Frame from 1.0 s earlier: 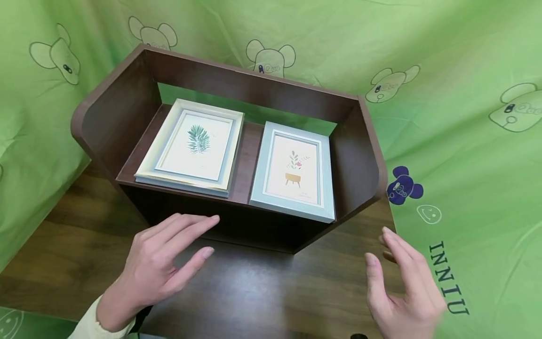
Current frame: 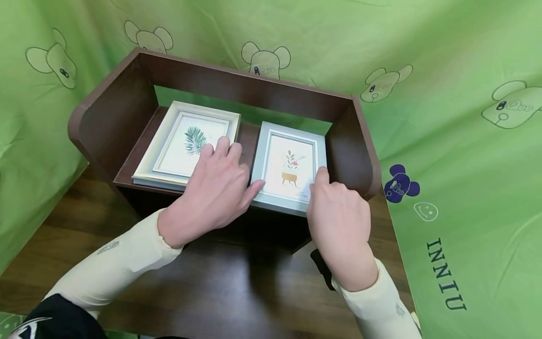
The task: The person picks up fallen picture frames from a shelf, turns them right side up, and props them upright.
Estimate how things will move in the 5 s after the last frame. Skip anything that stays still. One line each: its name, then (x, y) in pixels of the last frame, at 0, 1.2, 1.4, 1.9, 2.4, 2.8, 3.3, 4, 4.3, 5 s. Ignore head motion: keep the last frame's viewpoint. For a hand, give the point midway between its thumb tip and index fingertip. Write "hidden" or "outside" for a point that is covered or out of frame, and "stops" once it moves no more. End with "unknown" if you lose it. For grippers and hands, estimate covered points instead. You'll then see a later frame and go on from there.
light blue picture frame with flower print: (290, 169) (287, 166) (288, 164) (289, 158) (290, 151) (292, 145) (296, 142) stops
left hand: (259, 184) (260, 184) (261, 182) (262, 176) (259, 171) (258, 168) (257, 166) stops
right hand: (335, 183) (331, 182) (331, 181) (332, 178) (337, 173) (341, 172) stops

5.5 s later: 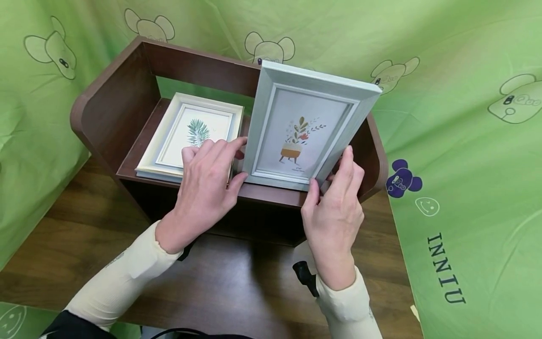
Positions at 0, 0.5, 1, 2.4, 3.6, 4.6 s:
left hand: (260, 159) (261, 163) (264, 166) (273, 177) (285, 184) (293, 183)
right hand: (345, 163) (347, 161) (348, 154) (342, 142) (338, 137) (336, 133)

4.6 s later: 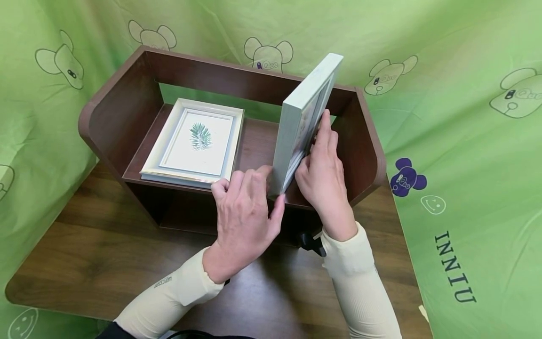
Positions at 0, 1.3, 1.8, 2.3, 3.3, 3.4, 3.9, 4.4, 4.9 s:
left hand: (291, 181) (289, 180) (289, 181) (288, 181) (283, 171) (283, 171) (278, 167) (273, 162) (267, 156)
right hand: (333, 132) (353, 104) (296, 118) (294, 119) (298, 119) (298, 119) (299, 119) (297, 118) (291, 117)

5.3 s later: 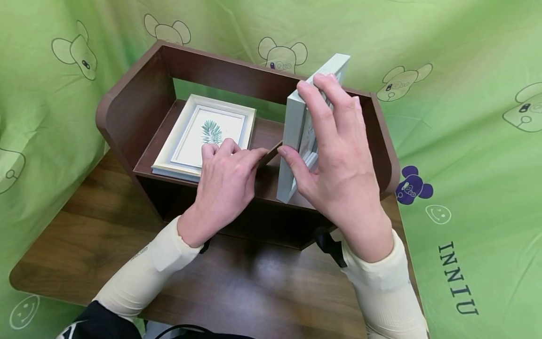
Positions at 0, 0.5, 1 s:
right hand: (306, 118) (304, 118) (320, 112)

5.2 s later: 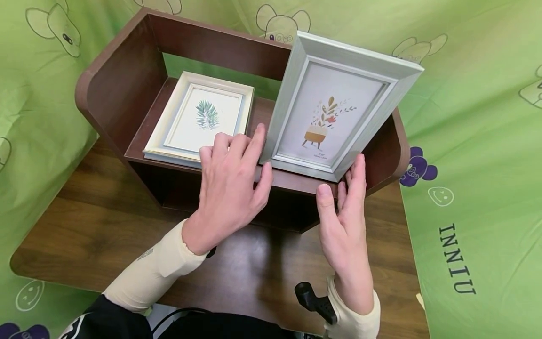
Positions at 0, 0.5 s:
left hand: (279, 144) (218, 120)
right hand: (357, 170) (370, 188)

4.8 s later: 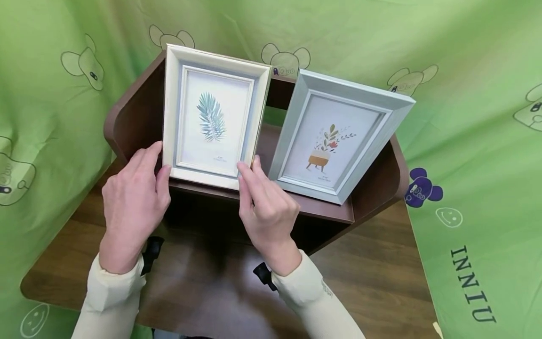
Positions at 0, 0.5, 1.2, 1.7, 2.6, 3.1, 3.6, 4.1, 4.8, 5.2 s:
cream picture frame with green leaf print: (213, 120) (208, 120) (205, 121) (201, 121) (197, 121) (194, 120) (191, 117) (199, 117) (203, 114) (202, 114)
left hand: (179, 155) (179, 154) (177, 155) (176, 159) (182, 172) (184, 176) (189, 179) (204, 183) (211, 178) (210, 178)
right hand: (256, 169) (255, 172) (259, 169) (261, 166) (261, 151) (254, 144) (249, 137) (250, 134) (249, 130) (248, 130)

